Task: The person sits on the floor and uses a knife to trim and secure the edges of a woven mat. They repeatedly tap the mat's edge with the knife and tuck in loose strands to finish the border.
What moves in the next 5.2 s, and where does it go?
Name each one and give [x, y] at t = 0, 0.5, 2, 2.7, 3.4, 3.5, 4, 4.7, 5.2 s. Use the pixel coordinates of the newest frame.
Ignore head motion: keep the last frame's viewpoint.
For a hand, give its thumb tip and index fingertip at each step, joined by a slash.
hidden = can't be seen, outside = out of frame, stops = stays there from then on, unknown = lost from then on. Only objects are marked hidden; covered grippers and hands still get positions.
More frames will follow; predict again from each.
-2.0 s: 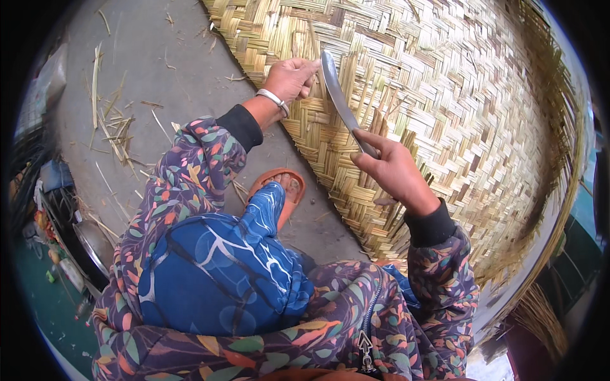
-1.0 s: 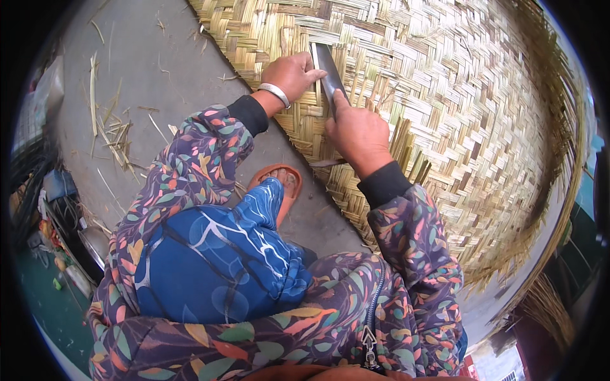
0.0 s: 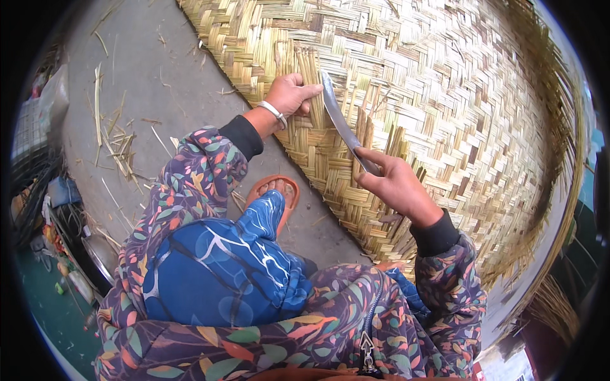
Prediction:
long steel knife with dark handle: [346, 131] [338, 121] [332, 116] [332, 114] [391, 178] [409, 160] [390, 164] [358, 155] [348, 139]
left hand: [321, 87]/[314, 92] [327, 85]/[316, 94] [330, 81]/[323, 78] [329, 78]/[322, 87] [328, 88]/[316, 80] [335, 90]/[329, 84] [352, 129]/[352, 127] [337, 113]/[324, 118] [331, 102]/[326, 109]
right hand: [362, 177]/[361, 153] [342, 158]/[348, 129] [334, 148]/[337, 119] [334, 147]/[337, 118] [416, 244]/[413, 207] [423, 235]/[422, 196] [404, 226]/[402, 190] [370, 207]/[370, 177] [355, 185]/[359, 159]

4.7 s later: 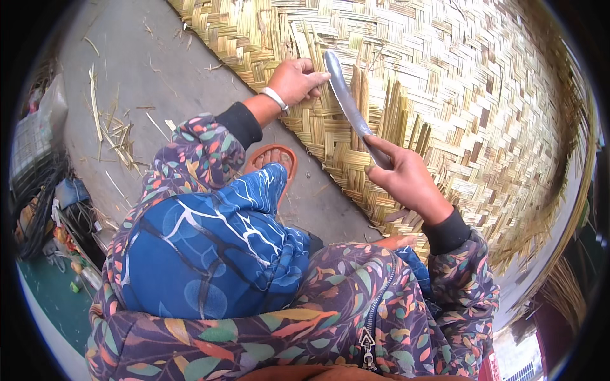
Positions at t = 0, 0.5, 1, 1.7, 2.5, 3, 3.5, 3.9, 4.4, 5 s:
long steel knife with dark handle: [356, 117] [342, 100] [336, 89] [338, 89] [336, 88] [336, 88] [336, 87] [368, 134] [413, 121] [437, 69]
left hand: [330, 76]/[317, 83] [322, 64]/[317, 72] [330, 66]/[321, 76] [328, 70]/[327, 77] [330, 63]/[321, 75] [327, 65]/[321, 73] [327, 61]/[316, 77] [331, 79]/[311, 74] [350, 85]/[346, 84] [341, 101]/[337, 91]
right hand: [372, 173]/[371, 141] [355, 150]/[358, 122] [339, 130]/[344, 101] [341, 130]/[346, 100] [339, 130]/[344, 101] [343, 129]/[348, 100] [344, 125]/[345, 100] [404, 191]/[396, 160] [433, 196]/[435, 152] [384, 76]/[391, 68]

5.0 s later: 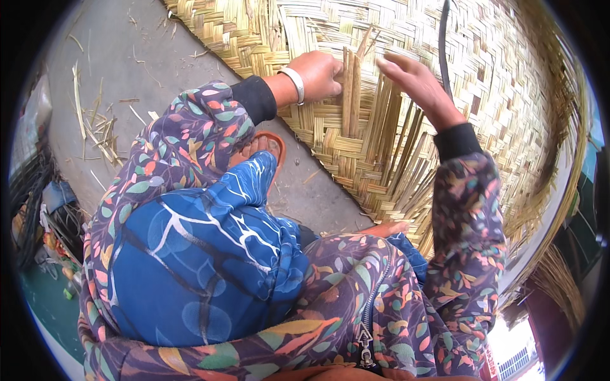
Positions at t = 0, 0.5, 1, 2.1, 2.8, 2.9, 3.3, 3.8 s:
long steel knife with dark handle: [443, 55] [443, 55] [443, 55] [443, 55] [443, 55] [443, 55] [443, 55] [445, 69]
left hand: [335, 87]/[331, 76] [343, 90]/[338, 82] [336, 67]/[343, 59] [307, 129]/[320, 94] [310, 116]/[316, 83] [312, 113]/[318, 82] [314, 114]/[334, 88] [327, 46]/[326, 30]
right hand: [382, 61]/[387, 55] [360, 53]/[357, 61] [347, 54]/[348, 61] [333, 45]/[334, 50] [322, 48]/[327, 54] [318, 47]/[323, 51] [326, 42]/[338, 40] [431, 111]/[446, 89]

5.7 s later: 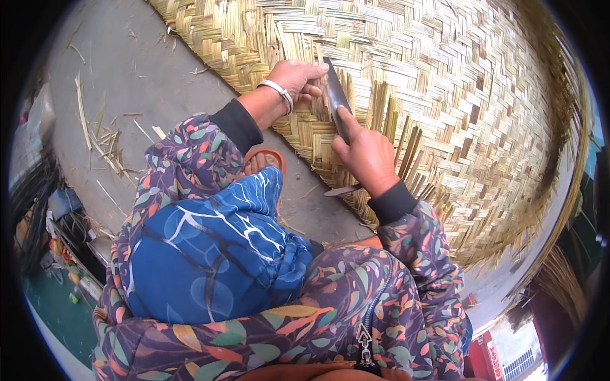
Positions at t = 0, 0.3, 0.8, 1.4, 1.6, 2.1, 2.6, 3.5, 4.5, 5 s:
long steel knife with dark handle: [337, 99] [337, 97] [337, 98] [337, 98] [353, 123] [403, 135] [379, 146] [366, 147] [355, 131] [376, 159]
left hand: [328, 66]/[322, 75] [329, 80]/[322, 88] [330, 73]/[319, 86] [326, 90]/[294, 86] [326, 90]/[295, 86] [330, 84]/[333, 80] [337, 121]/[335, 113] [339, 105]/[332, 111] [342, 97]/[333, 105] [343, 113]/[314, 101]
right hand: [342, 143]/[346, 114] [339, 143]/[341, 111] [341, 141]/[340, 109] [344, 143]/[343, 112] [374, 180]/[369, 147] [430, 209]/[417, 167] [407, 208]/[395, 171] [385, 201]/[380, 170] [358, 176]/[360, 142] [397, 216]/[392, 184]

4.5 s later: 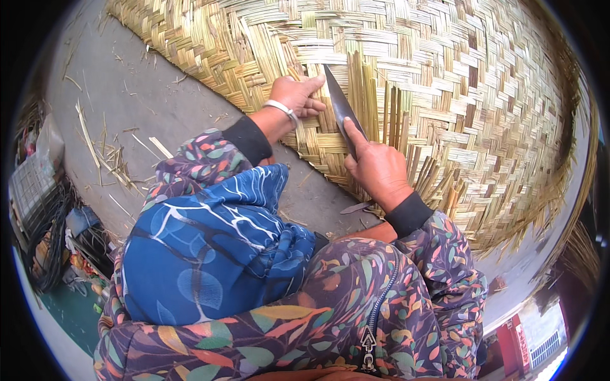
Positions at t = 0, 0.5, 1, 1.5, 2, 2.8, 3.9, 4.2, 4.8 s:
long steel knife with dark handle: [342, 110] [369, 136] [413, 137] [373, 149] [383, 140] [361, 128] [361, 130] [403, 174] [382, 171]
left hand: [325, 77]/[319, 87] [330, 93]/[298, 85] [354, 95]/[349, 85] [351, 118]/[341, 125] [355, 126]/[340, 133] [344, 102]/[338, 112] [340, 119]/[313, 115] [337, 97]/[322, 103] [370, 131]/[365, 134]
right hand: [355, 158]/[352, 121] [401, 198]/[391, 162] [439, 223]/[427, 172] [408, 217]/[394, 175] [410, 196]/[396, 159] [376, 177]/[373, 142] [380, 186]/[377, 148] [439, 241]/[430, 202] [413, 244]/[400, 198]

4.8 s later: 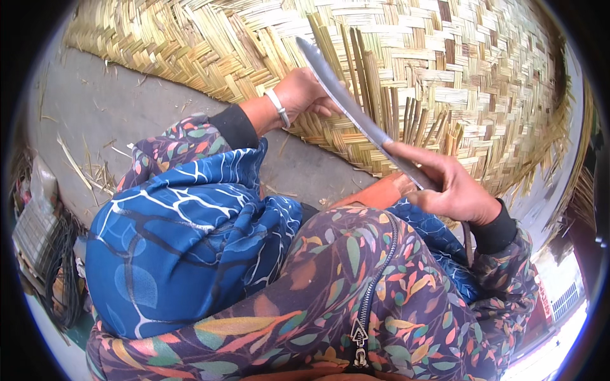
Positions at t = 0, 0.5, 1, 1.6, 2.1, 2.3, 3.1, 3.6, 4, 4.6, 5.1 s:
long steel knife with dark handle: [362, 120] [355, 106] [357, 100] [346, 87] [346, 86] [347, 89] [334, 110] [250, 45] [227, 15] [197, 30] outside
left hand: [345, 83]/[341, 88] [325, 83]/[326, 92] [327, 82]/[325, 89] [328, 73]/[327, 85] [334, 84]/[313, 93] [332, 87]/[301, 89] [272, 135]/[270, 132] [201, 85]/[199, 86] [177, 31]/[176, 30] [123, 175]/[127, 179] [130, 172]/[124, 161]
right hand: [414, 198]/[390, 148] [400, 176]/[381, 137] [399, 167]/[387, 129] [366, 138]/[358, 100] [365, 138]/[355, 98] [371, 145]/[363, 104] [405, 104]/[364, 98] [316, 16]/[280, 26] [282, 4]/[253, 1] [248, 46]/[222, 28] [256, 7]/outside

